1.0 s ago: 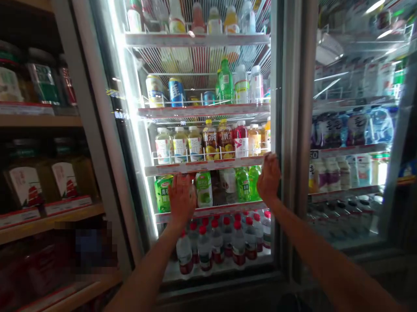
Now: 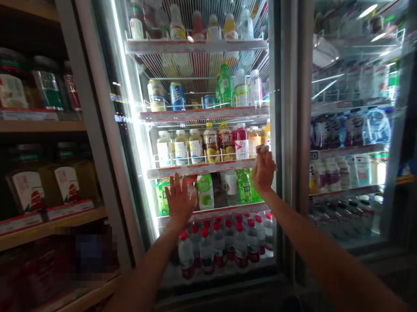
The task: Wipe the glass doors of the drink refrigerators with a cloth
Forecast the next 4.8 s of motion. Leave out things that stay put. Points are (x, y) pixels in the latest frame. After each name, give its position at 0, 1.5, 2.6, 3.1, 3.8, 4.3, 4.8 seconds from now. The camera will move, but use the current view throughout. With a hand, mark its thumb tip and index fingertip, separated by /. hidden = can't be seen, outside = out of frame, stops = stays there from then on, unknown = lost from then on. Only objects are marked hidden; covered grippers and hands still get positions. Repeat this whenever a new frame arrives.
beige patterned wiping cloth: (262, 152) (213, 169) (212, 181) (223, 199) (248, 193) (238, 197) (231, 193)
right hand: (253, 167)/(253, 150) (223, 178)/(211, 168) (224, 189)/(213, 180) (234, 209)/(224, 197) (248, 207)/(243, 194) (240, 209)/(233, 196) (233, 206)/(227, 192)

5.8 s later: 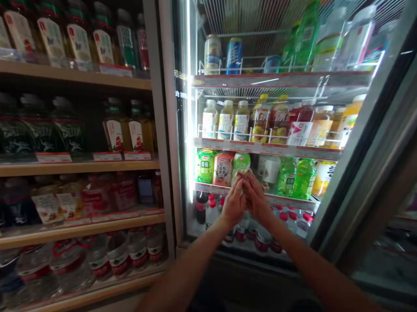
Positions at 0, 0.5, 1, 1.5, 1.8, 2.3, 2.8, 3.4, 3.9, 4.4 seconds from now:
beige patterned wiping cloth: (242, 180) (228, 165) (230, 178) (203, 162) (232, 159) (243, 157) (236, 140) (230, 127) (230, 126) (231, 123)
left hand: (244, 195)/(244, 178) (233, 173)/(229, 160) (231, 184)/(231, 173) (212, 170)/(208, 159) (227, 163)/(225, 149) (239, 161)/(241, 148) (235, 146)/(233, 131) (232, 133)/(231, 117) (234, 134)/(233, 118) (237, 128)/(234, 113)
right hand: (246, 197)/(245, 183) (299, 173)/(304, 157) (299, 174)/(302, 158) (299, 174)/(301, 158) (299, 174)/(302, 158) (299, 174)/(302, 158) (299, 174)/(302, 158) (300, 163)/(307, 146) stops

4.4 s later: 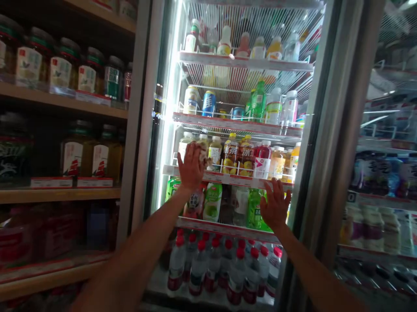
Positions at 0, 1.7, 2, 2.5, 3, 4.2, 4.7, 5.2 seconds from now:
beige patterned wiping cloth: (201, 156) (182, 139) (226, 155) (233, 158) (227, 159) (201, 151) (198, 155) (203, 163)
left hand: (206, 162)/(204, 148) (200, 155)/(192, 141) (222, 165)/(229, 154) (231, 169)/(239, 158) (225, 168)/(231, 156) (207, 163)/(208, 149) (204, 168)/(205, 155) (207, 173)/(210, 160)

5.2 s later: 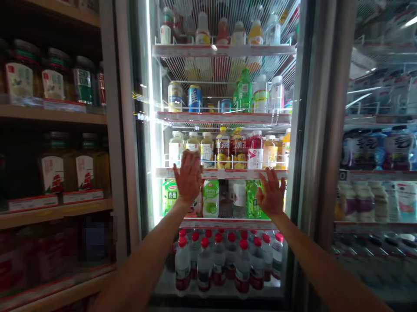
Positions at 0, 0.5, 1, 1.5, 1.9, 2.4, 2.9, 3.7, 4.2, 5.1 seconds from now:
beige patterned wiping cloth: (194, 161) (195, 159) (190, 154) (218, 150) (212, 156) (294, 147) (287, 158) (234, 192) (240, 198) (242, 212)
left hand: (200, 171)/(201, 157) (199, 169)/(199, 155) (194, 164)/(194, 150) (218, 158)/(216, 141) (211, 173)/(205, 152) (201, 171)/(193, 153) (202, 171)/(194, 153) (203, 186)/(197, 170) (202, 185)/(197, 170) (205, 198)/(202, 183)
right hand: (258, 187)/(259, 172) (258, 188)/(259, 172) (258, 188)/(259, 172) (254, 184)/(254, 168) (213, 163)/(211, 147) (278, 156)/(283, 142) (273, 168)/(278, 154) (240, 203)/(236, 188) (244, 211)/(240, 196) (244, 225)/(240, 209)

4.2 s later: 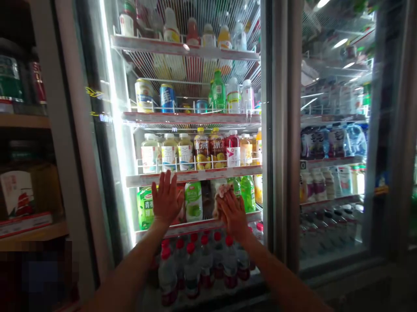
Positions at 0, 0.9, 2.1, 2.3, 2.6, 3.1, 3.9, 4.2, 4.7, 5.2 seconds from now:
beige patterned wiping cloth: (222, 198) (225, 210) (265, 206) (221, 218) (259, 211) (238, 213) (178, 247) (173, 211) (119, 217) (159, 177)
left hand: (183, 190)/(176, 174) (187, 202)/(182, 187) unknown
right hand: (227, 210)/(222, 196) (228, 223)/(223, 208) (252, 218)/(254, 202) (225, 232)/(220, 216) (249, 223)/(250, 208) (233, 227)/(231, 210) (188, 259)/(177, 251) (172, 237)/(164, 225) (133, 243)/(119, 235) (161, 201)/(151, 191)

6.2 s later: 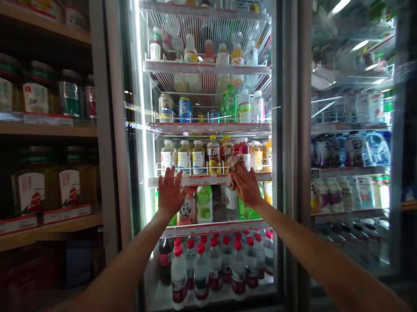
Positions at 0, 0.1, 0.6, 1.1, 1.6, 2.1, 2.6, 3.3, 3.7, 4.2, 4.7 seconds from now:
beige patterned wiping cloth: (234, 167) (230, 185) (255, 175) (240, 149) (221, 139) (207, 139) (169, 146) (132, 158) (173, 162) (211, 159) (233, 170)
left hand: (186, 185)/(182, 170) (188, 182)/(184, 168) (191, 176)/(188, 162) (187, 166)/(182, 152) (173, 155)/(168, 141) (160, 155)/(153, 141) (143, 165)/(136, 151) (116, 174)/(110, 160) (139, 169)/(135, 155) (180, 168)/(177, 153) (199, 175)/(194, 159)
right hand: (236, 183)/(229, 173) (235, 193)/(227, 184) (255, 183)/(249, 171) (245, 156)/(238, 146) (226, 149)/(220, 139) (212, 150)/(204, 138) (176, 157)/(167, 148) (144, 166)/(133, 160) (181, 170)/(172, 163) (214, 169)/(206, 160) (234, 181)/(228, 171)

